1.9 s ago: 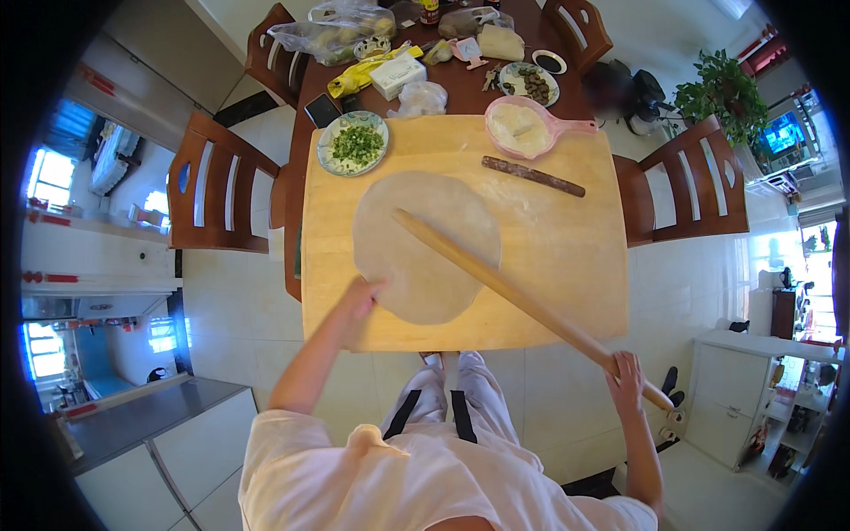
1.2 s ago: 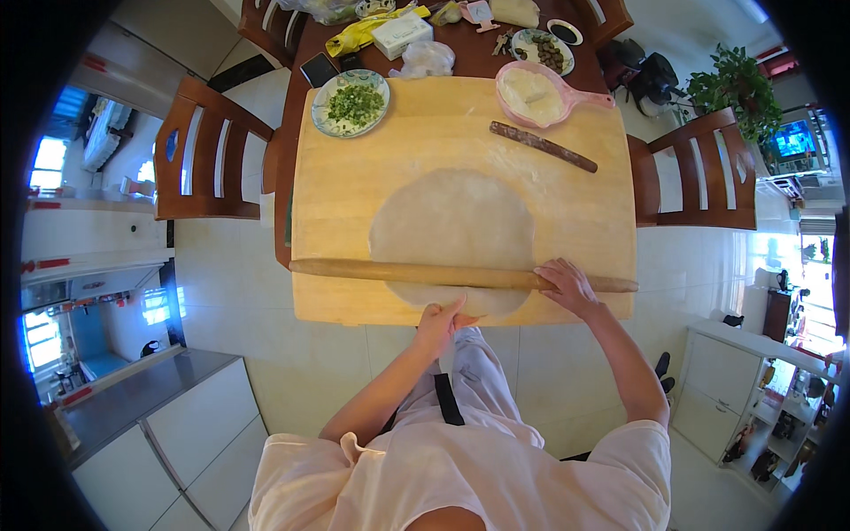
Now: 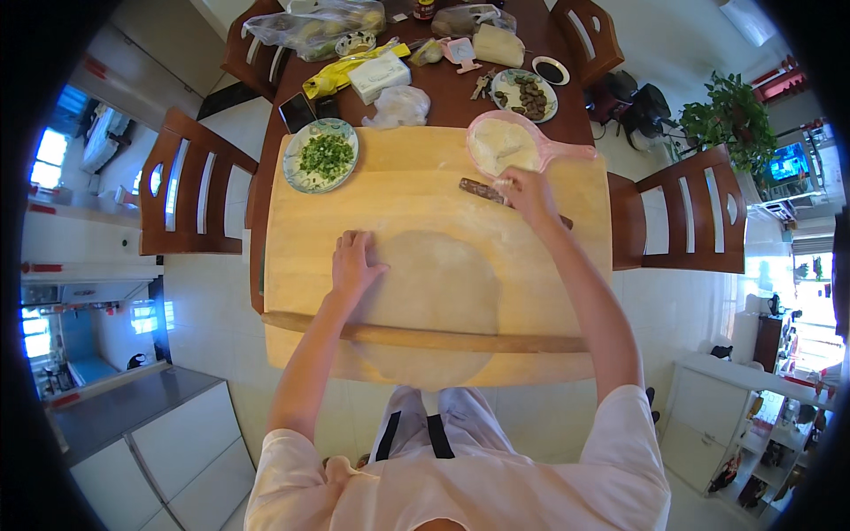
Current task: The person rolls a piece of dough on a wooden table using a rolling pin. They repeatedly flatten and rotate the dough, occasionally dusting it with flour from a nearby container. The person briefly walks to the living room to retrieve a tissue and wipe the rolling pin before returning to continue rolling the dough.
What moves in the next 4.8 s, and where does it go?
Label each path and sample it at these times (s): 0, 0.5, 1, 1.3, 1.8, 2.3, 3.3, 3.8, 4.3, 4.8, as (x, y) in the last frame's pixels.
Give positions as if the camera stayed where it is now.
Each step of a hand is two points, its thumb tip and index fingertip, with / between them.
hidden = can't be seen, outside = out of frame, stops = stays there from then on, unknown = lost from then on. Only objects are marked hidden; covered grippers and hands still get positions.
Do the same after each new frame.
round flat dough sheet: (421, 305) (431, 288) (427, 279) (427, 279) (434, 280) (437, 279) (436, 284) (434, 284) stops
long light wooden rolling pin: (432, 340) (432, 340) (439, 319) (415, 365) (413, 379) (406, 377) (408, 381) (407, 383) (405, 339) (430, 308)
left hand: (384, 267)/(371, 246) (410, 219)/(402, 211) (405, 323)/(409, 303) (392, 372)/(395, 358) (388, 386)/(389, 373) (387, 387)/(387, 372) (386, 387)/(388, 373) (388, 390)/(389, 373) (382, 348)/(387, 329) (395, 362)/(392, 355)
right hand: (500, 187)/(504, 184) (517, 240)/(515, 244) (490, 272)/(485, 271) (471, 285)/(470, 283) (461, 308)/(462, 276) (456, 272)/(455, 237) (387, 254)/(382, 217) (475, 266)/(481, 229) (460, 358)/(452, 331) (485, 322)/(473, 299)

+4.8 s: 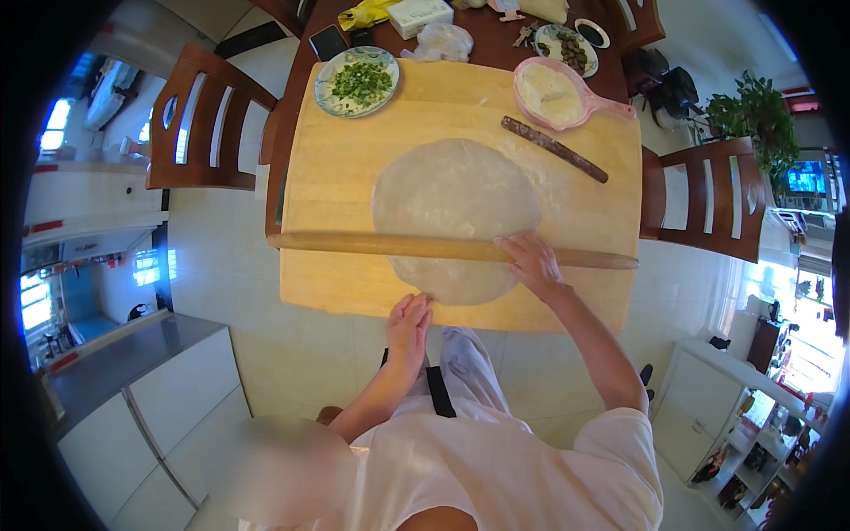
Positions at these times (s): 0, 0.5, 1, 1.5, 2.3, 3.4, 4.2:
long light wooden rolling pin: (453, 248) (452, 259) (461, 270) (460, 256) (451, 280) (453, 266) (455, 249)
left hand: (415, 301)/(411, 294) (430, 288)/(428, 292) (456, 279)/(467, 277) (451, 278)/(457, 249) (446, 309)/(448, 279) (427, 263)/(411, 225) (468, 250)/(463, 216)
right hand: (511, 265)/(501, 240) (501, 272)/(490, 249) (505, 274)/(493, 257) (472, 273)/(465, 248) (458, 308)/(460, 273) (491, 254)/(502, 220) (450, 253)/(450, 221)

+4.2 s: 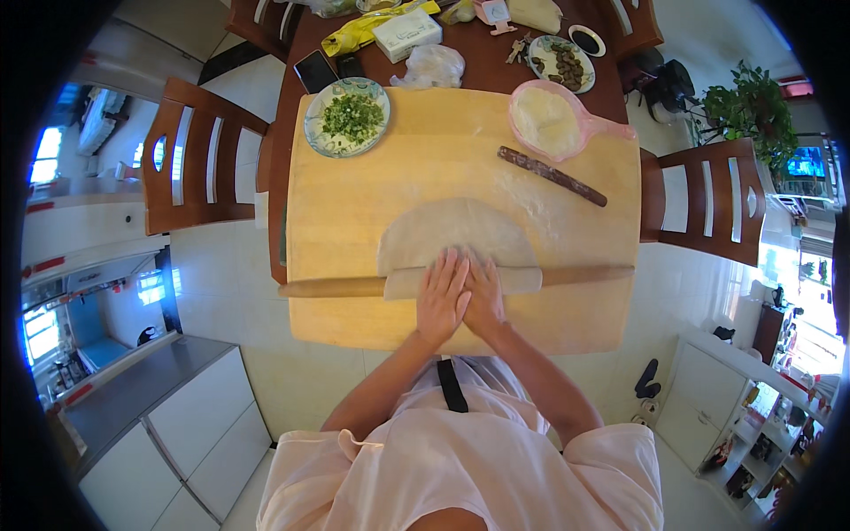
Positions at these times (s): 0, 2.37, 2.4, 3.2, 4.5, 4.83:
round flat dough sheet: (460, 252) (462, 219) (460, 221) (461, 296) (464, 275) (463, 280)
long light wooden rolling pin: (458, 281) (457, 226) (456, 228) (459, 314) (462, 282) (461, 289)
left hand: (471, 284)/(465, 251) (437, 199)/(423, 167) (436, 206)/(422, 173) (395, 288)/(385, 280) (416, 251)/(405, 221) (402, 264)/(395, 233)
right hand: (453, 283)/(452, 252) (492, 197)/(499, 175) (494, 204)/(501, 181) (534, 304)/(544, 286) (513, 261)/(526, 234) (530, 278)/(541, 253)

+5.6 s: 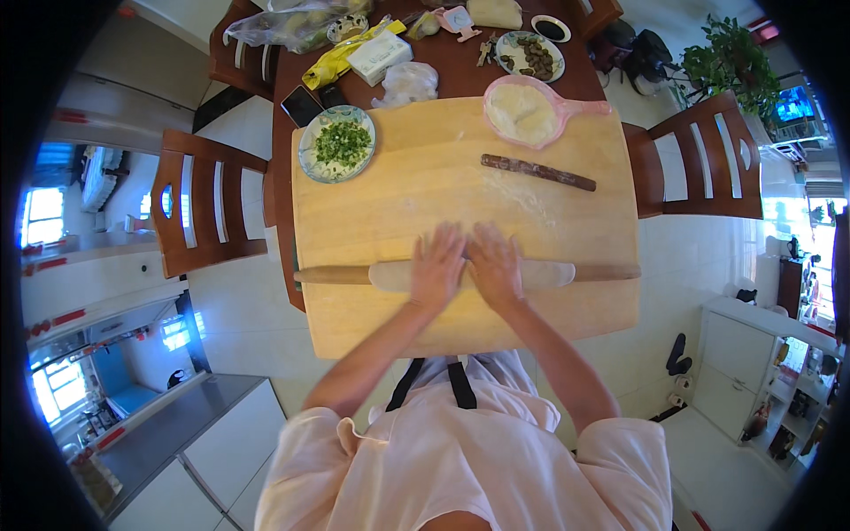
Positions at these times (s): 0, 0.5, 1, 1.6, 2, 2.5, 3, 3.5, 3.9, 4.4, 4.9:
round flat dough sheet: (470, 275) (470, 268) (466, 255) (471, 257) (469, 255) (470, 263) (473, 276) (475, 279) (472, 284) (464, 248) (469, 237)
long light wooden rolling pin: (467, 275) (470, 271) (468, 257) (470, 260) (468, 258) (470, 267) (469, 277) (473, 282) (468, 317) (477, 285) (480, 287)
left hand: (454, 255)/(448, 230) (434, 249)/(424, 222) (409, 231)/(397, 204) (423, 240)/(418, 214) (446, 241)/(437, 213) (424, 255)/(419, 226) (412, 280)/(401, 250) (461, 270)/(457, 261) (464, 230)/(453, 231) (441, 203)/(438, 199) (450, 173)/(442, 160)
right hand: (478, 258)/(483, 233) (497, 253)/(505, 226) (523, 235)/(533, 209) (515, 244)/(522, 223) (491, 247)/(497, 223) (516, 260)/(521, 235) (537, 282)/(547, 257) (520, 265)/(531, 236) (514, 353)/(519, 324) (519, 291)/(513, 271) (527, 323)/(529, 302)

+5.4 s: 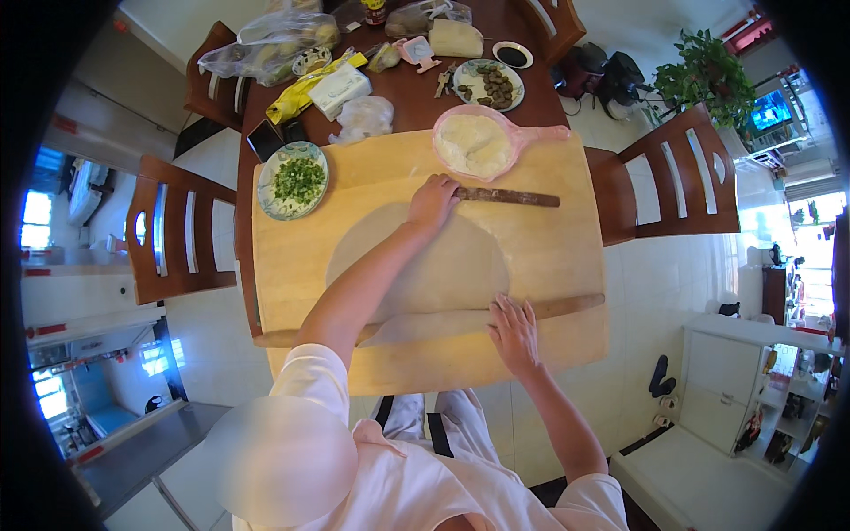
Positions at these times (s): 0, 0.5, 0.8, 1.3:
round flat dough sheet: (420, 275) (418, 292) (416, 292) (389, 274)
long light wooden rolling pin: (433, 325) (430, 362) (450, 371) (536, 328)
short dark wooden rolling pin: (505, 196) (523, 182) stops
left hand: (456, 202)/(456, 190) (468, 221)/(464, 193) (402, 227)/(403, 212) (327, 239)/(322, 223)
right hand: (489, 327)/(493, 305) (492, 376)/(493, 354) (529, 387)/(530, 367) (612, 399)/(624, 385)

